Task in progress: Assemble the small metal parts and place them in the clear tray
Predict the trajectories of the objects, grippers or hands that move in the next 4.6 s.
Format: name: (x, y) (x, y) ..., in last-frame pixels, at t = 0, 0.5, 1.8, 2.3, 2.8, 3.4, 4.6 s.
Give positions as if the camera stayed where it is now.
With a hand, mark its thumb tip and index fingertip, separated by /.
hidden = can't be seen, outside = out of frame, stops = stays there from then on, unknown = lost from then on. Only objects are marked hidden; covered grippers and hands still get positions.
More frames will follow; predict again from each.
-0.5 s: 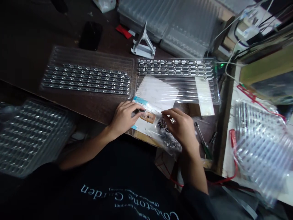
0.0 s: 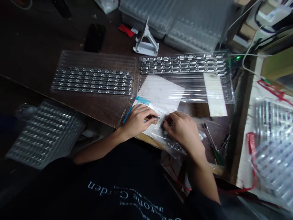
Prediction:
slim shiny metal part: (153, 117) (152, 118) (126, 70) (124, 70) (209, 69) hidden hidden
handful of tiny metal pieces: (170, 123) (177, 121) (183, 127) hidden hidden (180, 125) (159, 122)
left hand: (157, 120)/(156, 118) (157, 118)/(154, 119) (128, 69)/(130, 69) (124, 71)/(125, 73) (208, 71)/(209, 71) (199, 81)/(203, 80) (143, 112)/(143, 111)
right hand: (167, 120)/(168, 121) (170, 115)/(164, 114) (173, 122)/(167, 121) (172, 127)/(168, 128) (171, 126)/(167, 128) (170, 120)/(163, 119) (153, 118)/(148, 117)

